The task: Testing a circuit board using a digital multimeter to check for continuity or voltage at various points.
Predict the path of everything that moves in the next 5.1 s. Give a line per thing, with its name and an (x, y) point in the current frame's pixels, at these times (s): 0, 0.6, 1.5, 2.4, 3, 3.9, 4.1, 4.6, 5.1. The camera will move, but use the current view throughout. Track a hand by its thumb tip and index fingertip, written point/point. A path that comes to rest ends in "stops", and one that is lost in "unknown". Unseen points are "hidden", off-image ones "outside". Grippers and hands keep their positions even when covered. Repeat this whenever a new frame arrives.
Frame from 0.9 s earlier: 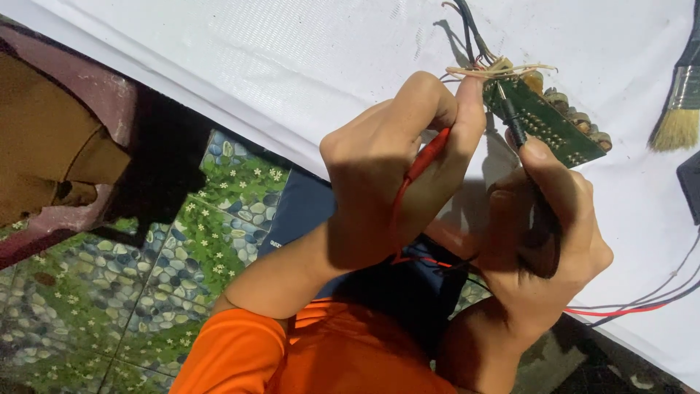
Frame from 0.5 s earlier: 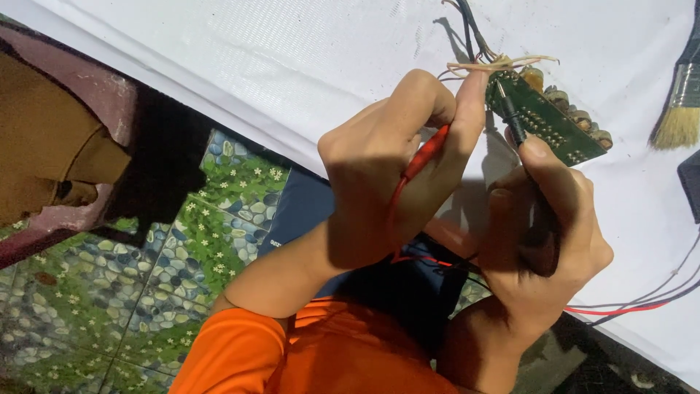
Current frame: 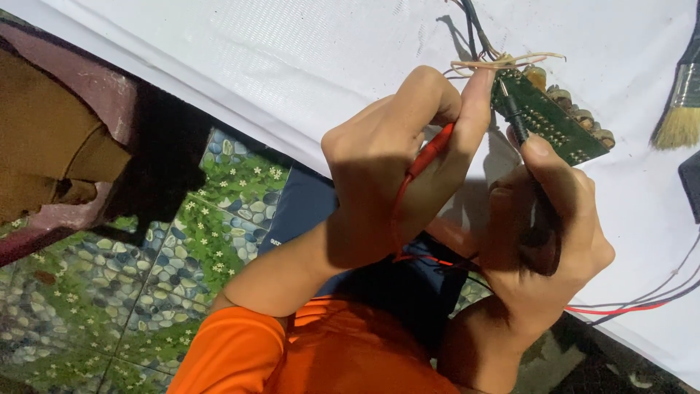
red multimeter probe: (433, 148) (435, 147) (440, 142) (438, 141) (438, 143) (431, 164) (464, 184) (518, 238) (607, 238)
black multimeter probe: (517, 123) (518, 124) (520, 123) (521, 124) (521, 124) (514, 129) (494, 132) (524, 158) (645, 207)
left hand: (484, 76)/(448, 138) (487, 77)/(452, 134) (496, 82)/(450, 135) (501, 79)/(445, 135) (494, 75)/(446, 136) (498, 106)/(452, 157) (502, 162)/(529, 147) (548, 275)/(554, 213) (454, 285)/(461, 265)
right hand: (509, 185)/(537, 148) (510, 183)/(537, 150) (509, 185)/(538, 148) (503, 186)/(540, 149) (509, 186)/(544, 151) (515, 189)/(533, 160) (498, 194)/(518, 170) (521, 261)/(541, 207) (627, 246)/(644, 232)

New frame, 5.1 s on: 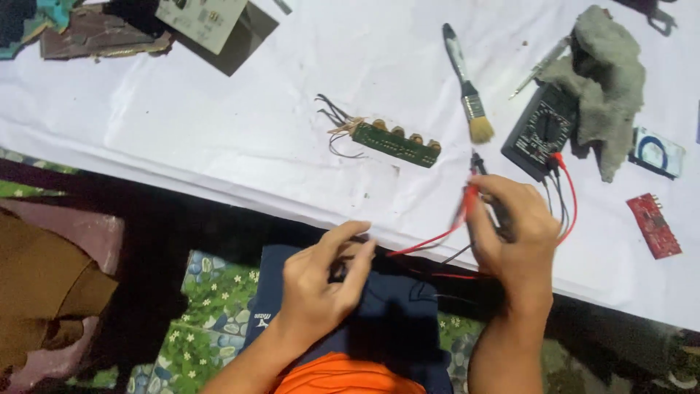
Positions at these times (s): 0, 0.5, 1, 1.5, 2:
red multimeter probe: (469, 199) (427, 214) stops
black multimeter probe: (481, 175) (459, 204) stops
left hand: (371, 246)/(364, 226) (336, 279)/(326, 266) (330, 275)/(324, 269) (333, 269)/(326, 265) (303, 275)/(305, 275)
right hand: (475, 197)/(474, 183) (436, 260)/(485, 186) (563, 163)/(572, 166) (552, 121)/(553, 151) (576, 108)/(579, 106)

